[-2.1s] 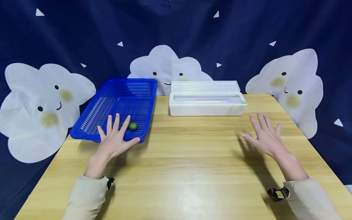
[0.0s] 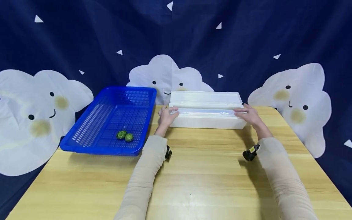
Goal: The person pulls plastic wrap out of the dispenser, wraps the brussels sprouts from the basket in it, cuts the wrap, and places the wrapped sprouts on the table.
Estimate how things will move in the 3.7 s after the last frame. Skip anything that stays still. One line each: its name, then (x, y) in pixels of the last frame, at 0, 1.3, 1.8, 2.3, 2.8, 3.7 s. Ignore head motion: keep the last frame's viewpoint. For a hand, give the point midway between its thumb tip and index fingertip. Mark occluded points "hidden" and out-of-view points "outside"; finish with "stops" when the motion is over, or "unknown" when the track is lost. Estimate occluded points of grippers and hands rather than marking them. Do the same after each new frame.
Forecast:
clear plastic wrap: (206, 112) (207, 108) (208, 107) (209, 104) (210, 100) (213, 90)
left hand: (177, 111) (176, 101) (176, 97) (177, 93) (176, 86) (176, 73)
right hand: (235, 112) (236, 106) (238, 104) (240, 96) (244, 88) (256, 73)

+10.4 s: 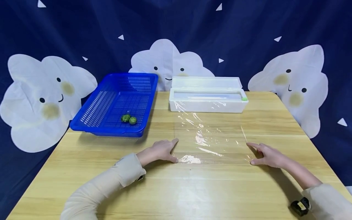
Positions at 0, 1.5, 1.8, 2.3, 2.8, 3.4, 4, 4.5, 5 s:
green brussels sprout: (126, 118) (126, 118) (126, 118) (125, 118) (124, 120) (124, 118) (129, 108) (146, 107) (175, 121)
left hand: (177, 152) (128, 120) (132, 120) (127, 120) (124, 121) (125, 118) (128, 109) (145, 107) (175, 121)

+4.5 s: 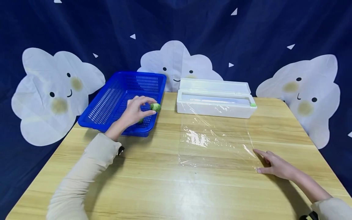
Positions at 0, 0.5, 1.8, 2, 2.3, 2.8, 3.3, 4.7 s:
green brussels sprout: (156, 108) (185, 123) (218, 147) (219, 148) (219, 151) (217, 148) stops
left hand: (154, 108) (185, 123) (217, 151) (217, 151) (217, 154) (212, 153) (188, 163) (182, 147)

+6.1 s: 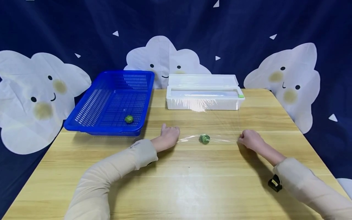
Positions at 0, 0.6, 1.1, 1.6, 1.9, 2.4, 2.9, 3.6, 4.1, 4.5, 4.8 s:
green brussels sprout: (204, 139) (204, 139) (204, 139) (204, 139) (204, 139) (204, 139) (210, 139) (207, 134) (206, 129) (207, 126) (207, 124)
left hand: (174, 136) (173, 134) (173, 135) (172, 137) (176, 135) (205, 140) (208, 138) (204, 131) (197, 123) (205, 129) (205, 131)

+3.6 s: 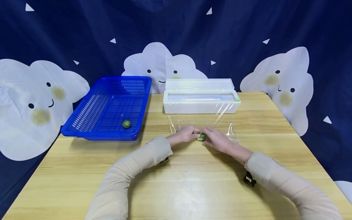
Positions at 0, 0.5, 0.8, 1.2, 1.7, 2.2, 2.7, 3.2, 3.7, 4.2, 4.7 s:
clear plastic wrap: (202, 123) (201, 121) (202, 120) (202, 119) (202, 119) (201, 118) (202, 116) stops
green brussels sprout: (202, 137) (201, 132) (202, 129) (202, 127) (199, 126) (198, 124) (198, 121) stops
left hand: (201, 134) (194, 126) (202, 132) (202, 134) (198, 128) (197, 122) (198, 121) (199, 124) (199, 122) (200, 121) (201, 119)
right hand: (200, 140) (200, 134) (201, 130) (201, 126) (201, 126) (199, 125) (198, 121) (198, 118) (198, 117) (199, 116) (212, 104)

